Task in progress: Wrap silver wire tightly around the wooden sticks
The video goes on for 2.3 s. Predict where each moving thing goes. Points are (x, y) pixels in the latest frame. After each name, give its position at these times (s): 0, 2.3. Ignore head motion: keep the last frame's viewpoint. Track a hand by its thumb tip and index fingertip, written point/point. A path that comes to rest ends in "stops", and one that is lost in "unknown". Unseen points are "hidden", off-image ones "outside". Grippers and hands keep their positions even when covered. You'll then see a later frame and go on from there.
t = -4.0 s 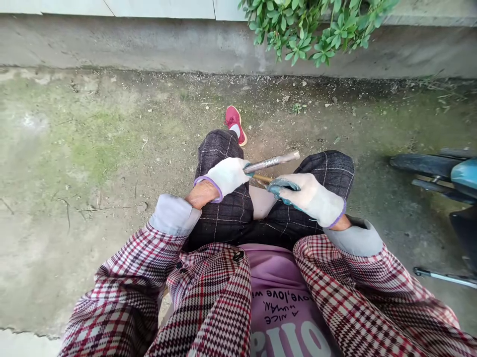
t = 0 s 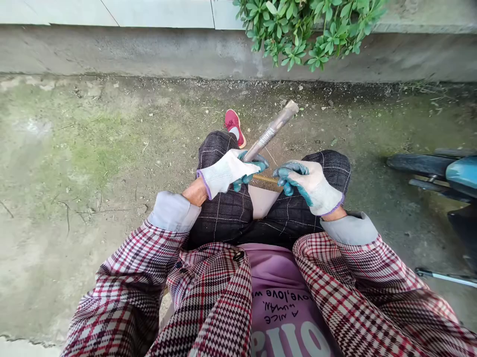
right hand: (279, 171)/(278, 176) (277, 182)/(276, 186)

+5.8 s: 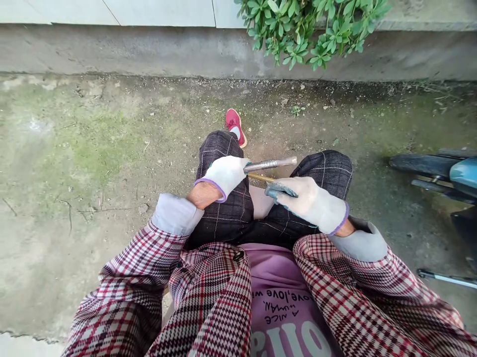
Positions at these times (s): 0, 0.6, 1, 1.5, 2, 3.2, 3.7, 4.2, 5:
stick spool wound with silver wire: (270, 164) (282, 176) (271, 166) (273, 168) (274, 171) hidden (270, 186) (273, 165) (280, 170)
left hand: (245, 170)/(243, 170) (255, 184)/(255, 185) (247, 175)/(247, 175) unknown
right hand: (272, 194)/(266, 197) (276, 185)/(274, 189) (269, 194)/(265, 198) (287, 177)/(283, 182) (268, 192)/(266, 198) (273, 188)/(267, 188) (286, 181)/(279, 182) (272, 188)/(269, 192) unknown

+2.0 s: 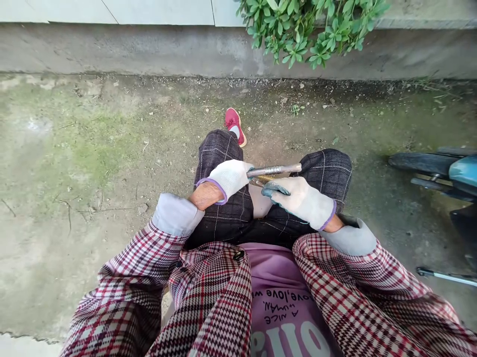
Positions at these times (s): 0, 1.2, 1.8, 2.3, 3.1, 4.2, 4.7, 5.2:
stick spool wound with silver wire: (274, 170) hidden (270, 185) (272, 164) (279, 169) (275, 166) stops
right hand: (268, 191)/(265, 197) (273, 187)/(267, 187) (286, 179)/(278, 181) (272, 187)/(268, 191) unknown

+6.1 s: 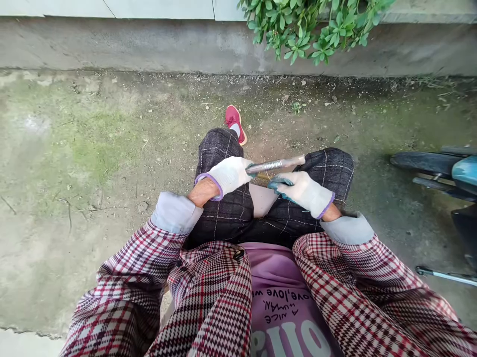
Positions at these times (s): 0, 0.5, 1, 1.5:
stick spool wound with silver wire: (273, 185) (273, 195) (277, 168) (279, 195)
right hand: (274, 185)/(271, 189) (281, 183)/(276, 187) (274, 185)/(269, 189) (287, 178)/(279, 179)

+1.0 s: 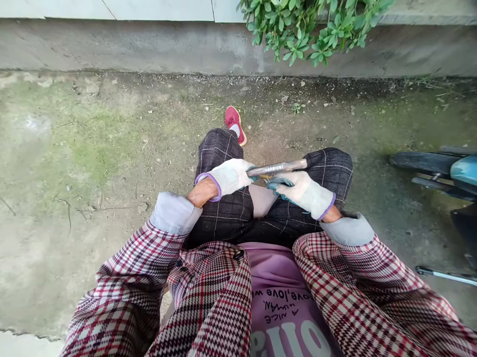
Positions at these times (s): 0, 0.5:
stick spool wound with silver wire: (277, 168) (279, 195)
right hand: (274, 185)/(269, 189) (287, 178)/(279, 179)

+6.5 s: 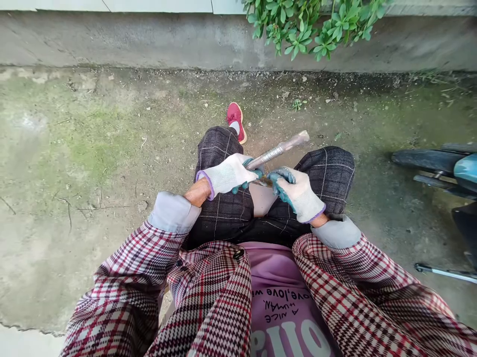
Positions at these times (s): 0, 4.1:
stick spool wound with silver wire: (277, 150) (267, 169)
left hand: (258, 176)/(258, 177) (247, 174)/(247, 175)

